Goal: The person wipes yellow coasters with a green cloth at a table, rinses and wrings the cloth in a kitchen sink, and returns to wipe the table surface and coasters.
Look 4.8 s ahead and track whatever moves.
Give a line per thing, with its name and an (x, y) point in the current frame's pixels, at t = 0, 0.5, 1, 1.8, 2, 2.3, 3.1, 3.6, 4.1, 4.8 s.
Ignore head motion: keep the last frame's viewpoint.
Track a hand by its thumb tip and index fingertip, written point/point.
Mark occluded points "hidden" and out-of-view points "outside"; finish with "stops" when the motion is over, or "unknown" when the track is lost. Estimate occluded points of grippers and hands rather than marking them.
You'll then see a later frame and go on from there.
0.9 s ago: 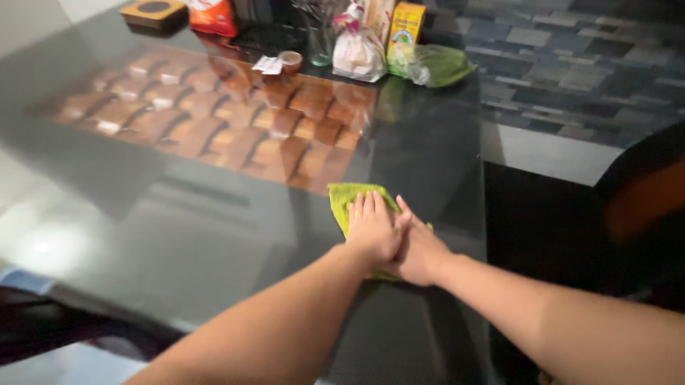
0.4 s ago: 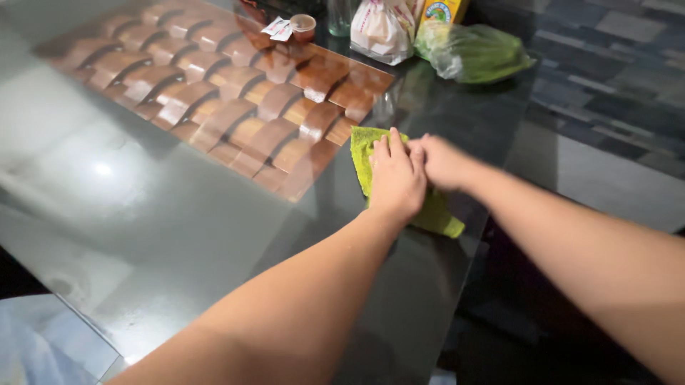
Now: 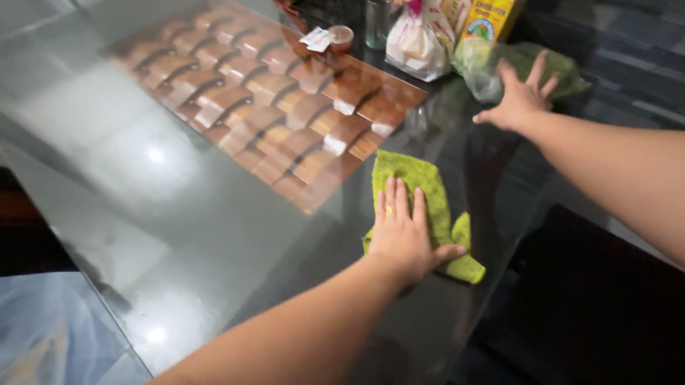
green cloth: (420, 214) (427, 184) (427, 184) (491, 114) (438, 144) (524, 100) (536, 98) (501, 150) (511, 157) (347, 162)
clear plastic bag of green vegetables: (524, 73) (511, 79) (336, 131) (411, 87) (421, 72) (457, 82) (484, 70) (538, 40) (547, 79) (540, 75)
left hand: (464, 251)/(415, 187) (503, 164)/(424, 108) (320, 120)/(307, 109) (389, 80)/(380, 75) (396, 69)/(391, 70) (435, 77)/(430, 78) (460, 74)/(457, 73) (515, 36)/(513, 38) (536, 51)/(491, 71) (382, 103)/(375, 90)
right hand: (482, 118)/(507, 70) (565, 0)/(576, 1) (416, 81)/(426, 67) (436, 128)/(443, 114) (400, 152)/(398, 140) (495, 110)/(496, 91) (505, 110)/(504, 89) (448, 161)/(449, 144) (445, 177)/(440, 168) (334, 216)/(325, 202)

